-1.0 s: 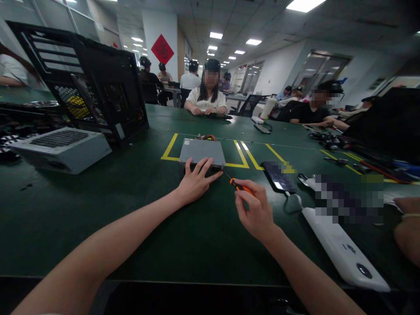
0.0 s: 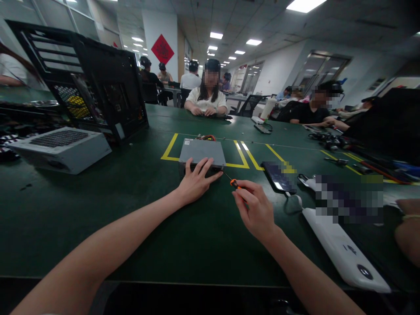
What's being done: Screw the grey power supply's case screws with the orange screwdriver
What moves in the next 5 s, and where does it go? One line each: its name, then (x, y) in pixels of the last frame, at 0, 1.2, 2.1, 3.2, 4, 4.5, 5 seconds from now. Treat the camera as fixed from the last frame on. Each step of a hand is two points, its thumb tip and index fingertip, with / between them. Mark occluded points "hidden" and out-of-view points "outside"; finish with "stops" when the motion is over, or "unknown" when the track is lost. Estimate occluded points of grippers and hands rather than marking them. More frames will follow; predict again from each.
orange and black screwdriver: (235, 185) (237, 188) (235, 188) (232, 184) (235, 193) stops
right hand: (237, 196)/(234, 190) (236, 196)/(233, 190) (236, 197)/(232, 192) (235, 198)/(229, 194) (234, 202)/(234, 197) (228, 205)/(231, 204) (228, 203)/(227, 199)

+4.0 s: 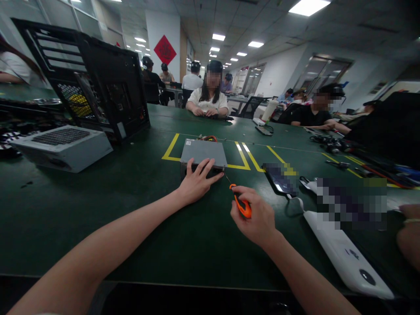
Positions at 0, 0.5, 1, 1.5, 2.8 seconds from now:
orange and black screwdriver: (236, 194) (235, 195) (235, 195) (253, 187) (226, 194)
left hand: (210, 183)/(223, 173) (210, 183)/(223, 173) (211, 182)/(223, 173) (210, 183)/(223, 173) (202, 181)/(208, 179)
right hand: (235, 203)/(236, 199) (229, 206)/(232, 206) (229, 204)/(229, 200) (268, 182)/(261, 188) (227, 200)/(223, 198)

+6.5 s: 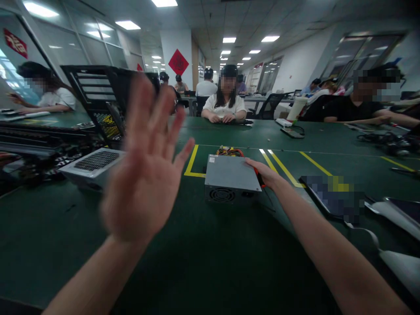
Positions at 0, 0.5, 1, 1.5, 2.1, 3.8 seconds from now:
grey power supply with coloured cables: (232, 178) (203, 200) (90, 246) (50, 263) (54, 256) (86, 274)
orange and black screwdriver: (263, 186) (242, 210) (135, 228) (97, 243) (105, 230) outside
left hand: (166, 158)/(174, 141) (186, 220)/(184, 205) (84, 270)/(88, 247) (62, 283)/(61, 259) (68, 274)/(66, 257) (23, 269)/(32, 301)
right hand: (244, 160)/(241, 164) (225, 178)/(232, 186) (103, 234)/(127, 224) (55, 251)/(80, 232) (72, 236)/(93, 224) outside/(62, 288)

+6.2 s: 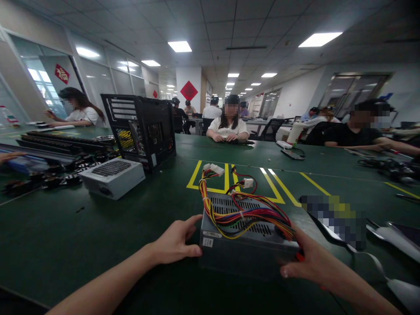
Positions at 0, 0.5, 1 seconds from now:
grey power supply with coloured cables: (245, 236) (241, 237) (234, 215)
orange and black screwdriver: (314, 274) (312, 281) (287, 274)
left hand: (203, 249)/(205, 222) (201, 233)/(205, 218) (201, 218)/(209, 221)
right hand: (278, 266)/(268, 217) (271, 245)/(267, 218) (260, 223)/(256, 214)

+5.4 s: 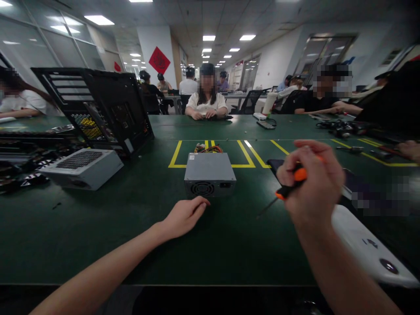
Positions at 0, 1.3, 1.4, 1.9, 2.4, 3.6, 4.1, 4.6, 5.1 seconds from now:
orange and black screwdriver: hidden (256, 195) (256, 194) (256, 196) (256, 210) (256, 232) (236, 224) (231, 239) (235, 229)
left hand: (206, 204)/(210, 205) (223, 208)/(228, 202) (227, 208)/(230, 202) (220, 204)/(224, 201) (221, 208)/(228, 196) (225, 214)/(236, 204) (213, 204)/(227, 196) (221, 206)/(230, 200) (216, 198)/(218, 199)

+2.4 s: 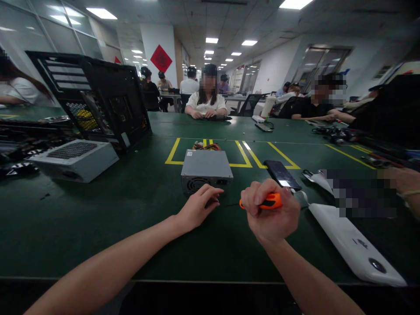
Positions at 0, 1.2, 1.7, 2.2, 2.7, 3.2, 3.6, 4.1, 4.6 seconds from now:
orange and black screwdriver: (253, 203) (251, 223) (231, 217) (226, 235) (230, 224) (259, 221) (252, 223) (246, 198) (243, 214)
left hand: (216, 204)/(224, 192) (221, 210)/(232, 200) (209, 200)/(223, 192) (216, 202)/(227, 196) (212, 194)/(214, 195) (220, 208)/(226, 206) (224, 213)/(232, 212) (209, 195)/(217, 194) (206, 195)/(212, 193)
right hand: (283, 185)/(261, 205) (273, 224)/(245, 237) (244, 228)/(231, 218) (228, 234)/(223, 222) (232, 227)/(228, 215) (259, 222)/(256, 214) (254, 221)/(250, 214) (242, 197)/(243, 193) (242, 219)/(240, 215)

